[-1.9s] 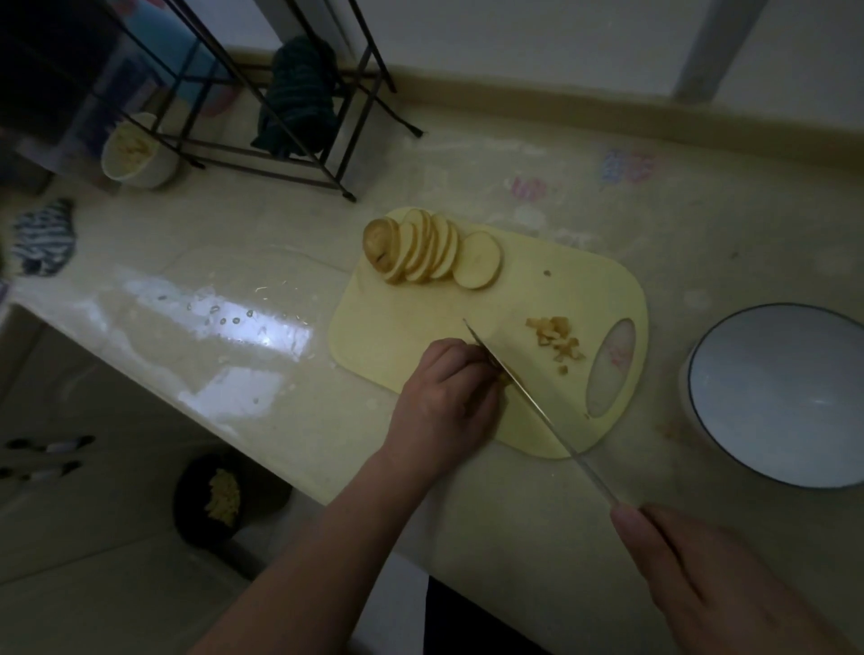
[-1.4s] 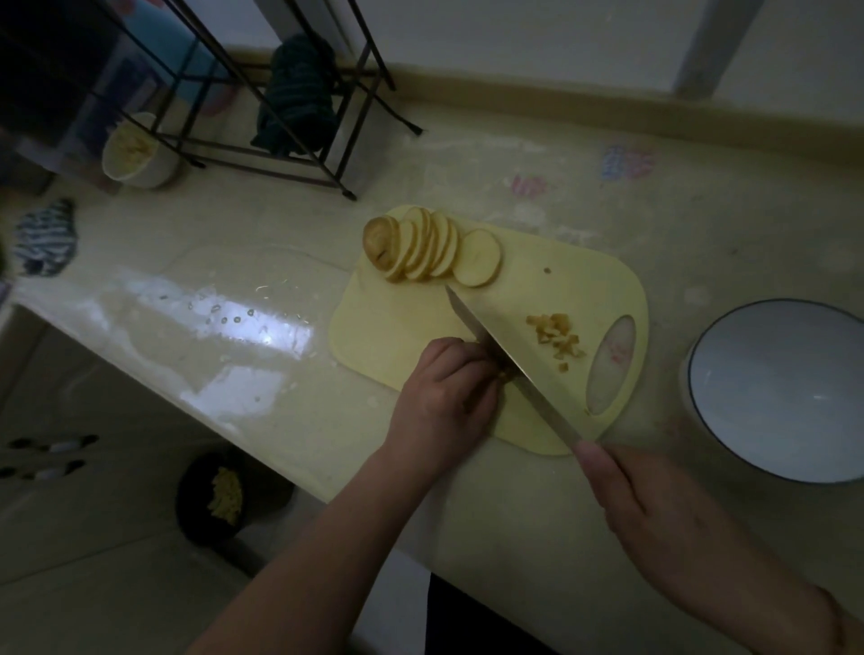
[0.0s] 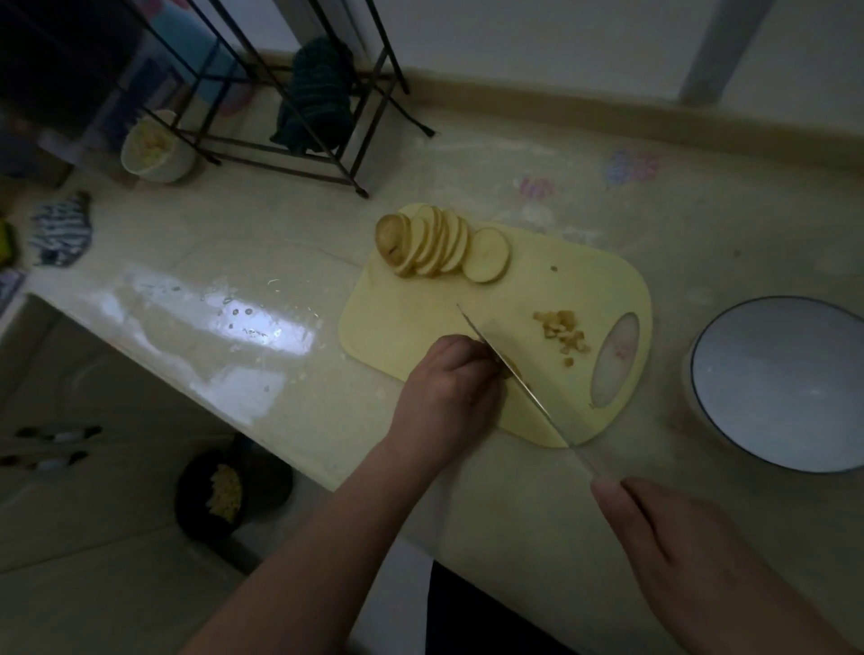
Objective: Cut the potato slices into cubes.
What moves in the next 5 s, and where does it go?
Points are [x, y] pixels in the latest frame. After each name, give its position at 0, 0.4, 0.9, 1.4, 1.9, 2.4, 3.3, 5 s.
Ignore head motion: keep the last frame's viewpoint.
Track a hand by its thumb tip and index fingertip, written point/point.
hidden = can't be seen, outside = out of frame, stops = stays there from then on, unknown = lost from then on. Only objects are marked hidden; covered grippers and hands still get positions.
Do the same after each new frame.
cleaver with brown handle: [537, 404] [518, 381] [529, 380] [548, 422] [526, 373] [513, 395] [515, 429] [475, 467]
potato slice cut into strips and cubes: [508, 366] [508, 366] [508, 366] [508, 366] [508, 366] [528, 384] [525, 394] [479, 377]
left hand: [492, 372]/[495, 363] [491, 370]/[497, 365] [489, 370]/[489, 364] [486, 374]/[491, 366] [489, 370]/[490, 366] [450, 364]/[448, 366] [461, 367]/[463, 362] [454, 392]/[470, 358]
right hand: [620, 492]/[624, 541] [576, 448]/[583, 502] [596, 448]/[615, 512] [656, 524]/[616, 543] [586, 425]/[609, 493] [568, 468]/[588, 503] [539, 486]/[579, 496] [530, 527]/[579, 530]

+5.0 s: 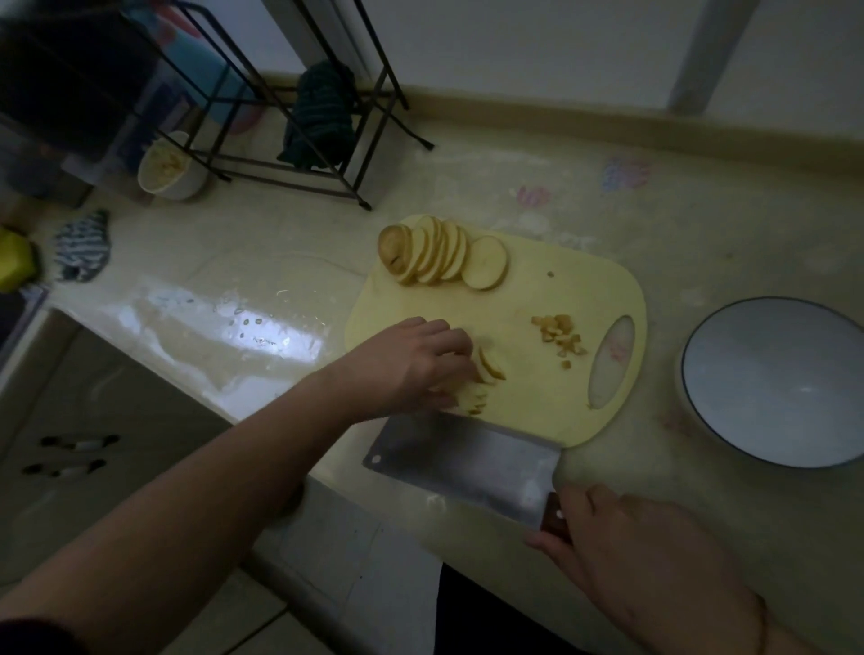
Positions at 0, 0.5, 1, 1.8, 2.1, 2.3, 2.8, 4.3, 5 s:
cleaver with brown handle: [475, 467] [525, 454] [600, 433] [604, 418] [597, 411] [576, 389] [549, 373] [552, 396] [565, 374]
potato slice cut into strips and cubes: [478, 381] [475, 387] [496, 373] [498, 362] [498, 362] [505, 359] [521, 361] stops
left hand: [455, 396]/[470, 362] [457, 405]/[486, 354] [492, 387]/[490, 346] [493, 340]/[491, 330] [495, 394]/[487, 334] [501, 383]/[490, 334] [521, 380]/[498, 328] [508, 373]/[502, 343] [510, 369]/[497, 344]

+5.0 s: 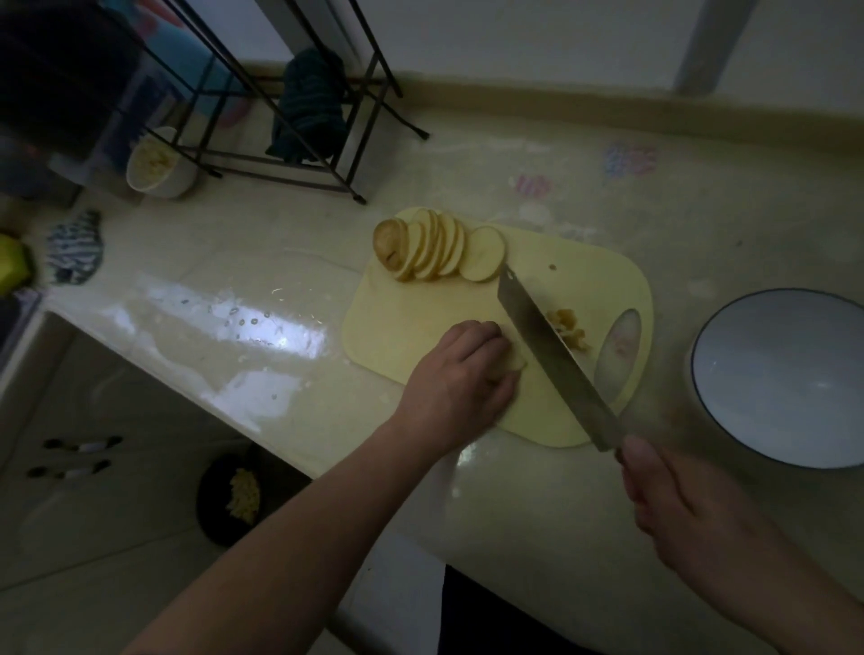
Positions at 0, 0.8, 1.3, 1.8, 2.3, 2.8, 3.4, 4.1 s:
cleaver with brown handle: [568, 374] [560, 406] [540, 377] [541, 384] [549, 404] [536, 371] [526, 386] [526, 384]
left hand: [512, 367]/[498, 341] [505, 366]/[501, 356] [505, 365]/[502, 350] [505, 370]/[497, 361] [502, 368]/[498, 360] [503, 365]/[499, 357] [497, 371]/[489, 366] [496, 367]/[494, 359]
right hand: [634, 434]/[625, 498] [656, 508]/[619, 522] [592, 437]/[606, 503] [621, 465]/[625, 518] [631, 499]/[627, 543] [606, 420]/[613, 496] [598, 471]/[606, 521] [592, 464]/[596, 511]

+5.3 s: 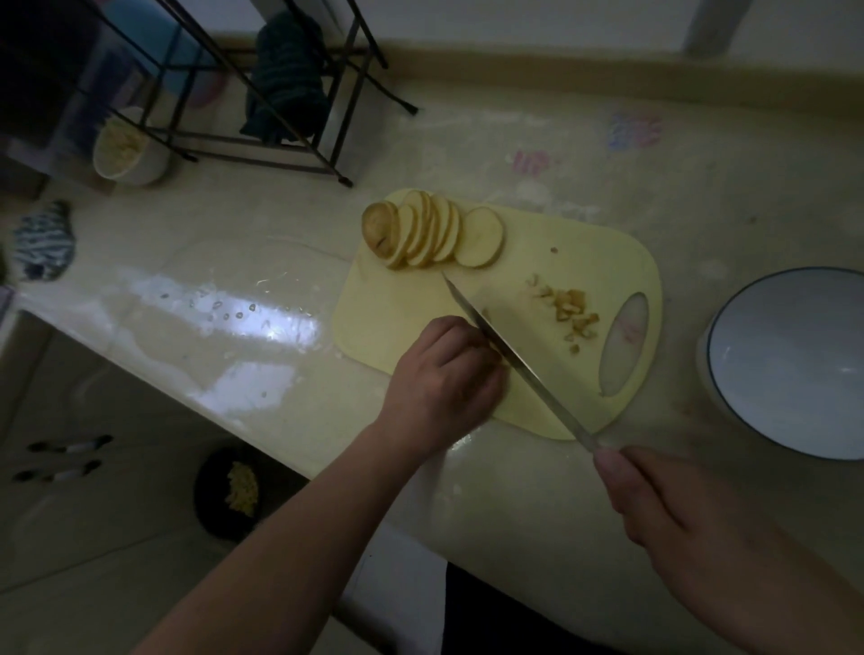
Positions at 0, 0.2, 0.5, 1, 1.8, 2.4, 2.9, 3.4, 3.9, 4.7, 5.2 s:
cleaver with brown handle: [531, 377] [530, 379] [542, 391] [520, 354] [514, 377] [500, 363] [538, 365] [529, 351] [569, 346] [560, 384] [532, 373]
potato slice cut into strips and cubes: [504, 345] [504, 345] [504, 345] [504, 345] [504, 345] [504, 345] [504, 345] hidden hidden [529, 331] [538, 340]
left hand: [495, 356]/[486, 353] [497, 355]/[488, 350] [494, 354]/[490, 354] [495, 353]/[490, 349] [486, 362]/[485, 357] [488, 360]/[492, 351] [488, 356]/[483, 352] [494, 349]/[497, 341] [517, 338]/[522, 324] [535, 376]/[512, 372] [552, 372]/[528, 336]
right hand: [621, 462]/[614, 504] [616, 466]/[627, 517] [632, 480]/[644, 528] [594, 405]/[614, 468] [590, 444]/[619, 495] [571, 420]/[604, 471] [604, 413]/[639, 477] [594, 397]/[625, 461] [635, 415]/[657, 480] [575, 446]/[592, 413] [550, 426]/[578, 392]

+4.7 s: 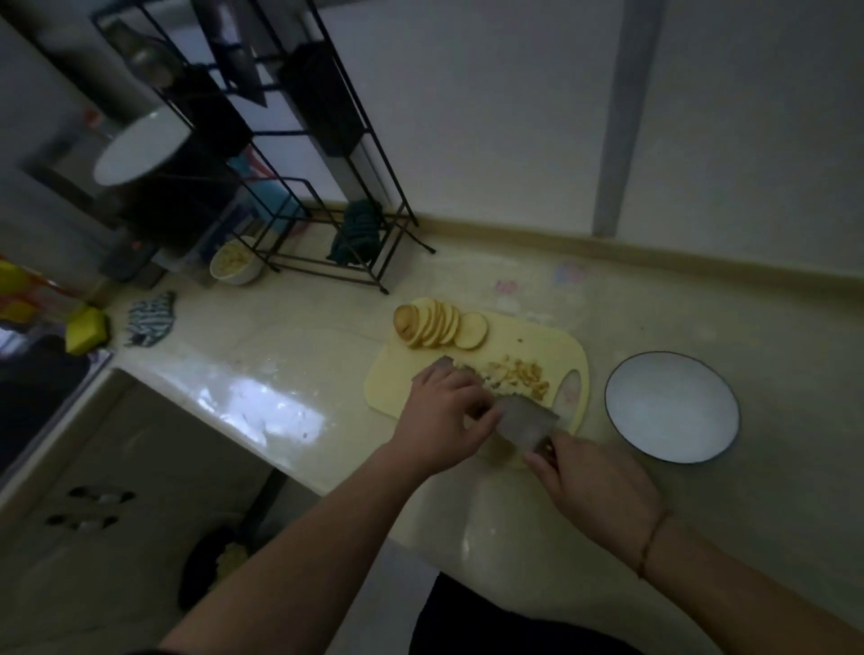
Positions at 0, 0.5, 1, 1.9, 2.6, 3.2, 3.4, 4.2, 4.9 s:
cleaver with brown handle: [516, 416] [498, 408] [495, 417] [511, 423] [491, 427] [515, 396] [531, 397] [513, 379] [500, 402]
potato slice cut into strips and cubes: [493, 374] [496, 376] [496, 376] [496, 376] [496, 376] [510, 371] stops
left hand: [500, 409]/[487, 411] [513, 412]/[500, 392] [452, 383]/[441, 382] [507, 412]/[492, 374] [441, 399]/[433, 382] [475, 420]/[466, 399] [480, 422]/[479, 402] [485, 418]/[487, 370] [454, 380]/[470, 359]
right hand: [522, 450]/[539, 441] [507, 437]/[529, 425] [510, 450]/[536, 439] [516, 456]/[541, 444] [532, 448]/[541, 495] [541, 438]/[560, 482] [538, 459]/[545, 506] [477, 413]/[476, 428] [499, 456]/[515, 469]

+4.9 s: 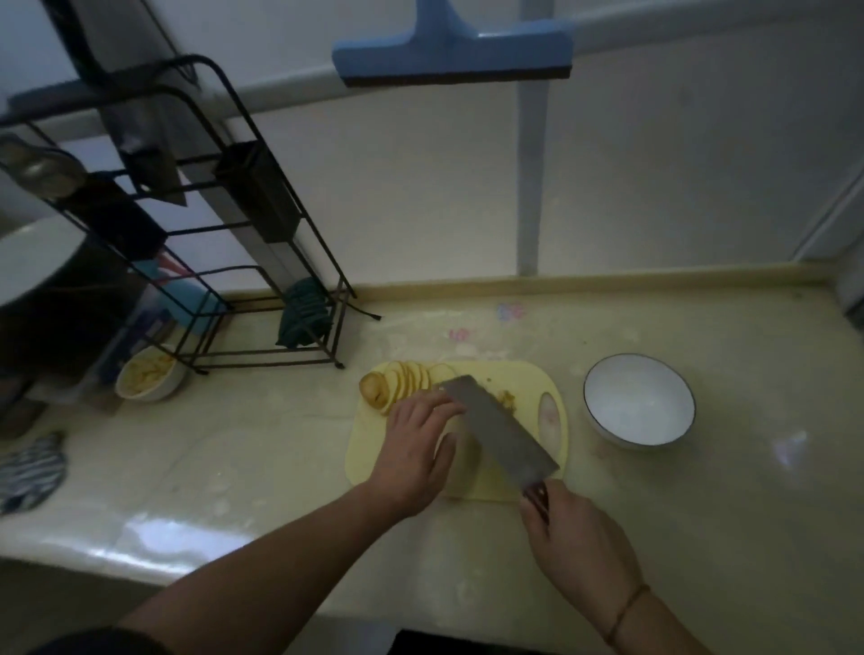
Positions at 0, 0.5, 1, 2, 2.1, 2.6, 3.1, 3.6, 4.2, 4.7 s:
cleaver with brown handle: [502, 436] [514, 451] [539, 419] [528, 402] [518, 408] [480, 424] [510, 382] [508, 384] [501, 392] [459, 439]
round potato slice: [443, 375] [443, 375] [445, 382] [435, 400] [446, 435] [437, 450] [428, 465] [428, 465] [436, 469] [443, 473]
left hand: [454, 428]/[461, 404] [486, 423]/[478, 401] [447, 402]/[450, 359] [458, 406]/[439, 369] [463, 447]/[440, 413] [478, 476]/[461, 456] [516, 416]/[502, 399] [506, 405]/[499, 397] [474, 433]/[466, 425] [450, 478]/[439, 457]
right hand: [520, 489]/[535, 498] [555, 488]/[577, 496] [568, 474]/[577, 495] [558, 458]/[567, 485] [555, 465]/[569, 495] [527, 450]/[547, 485] [548, 419]/[563, 454] [548, 421]/[563, 454] [544, 426]/[561, 465] [502, 463]/[528, 499]

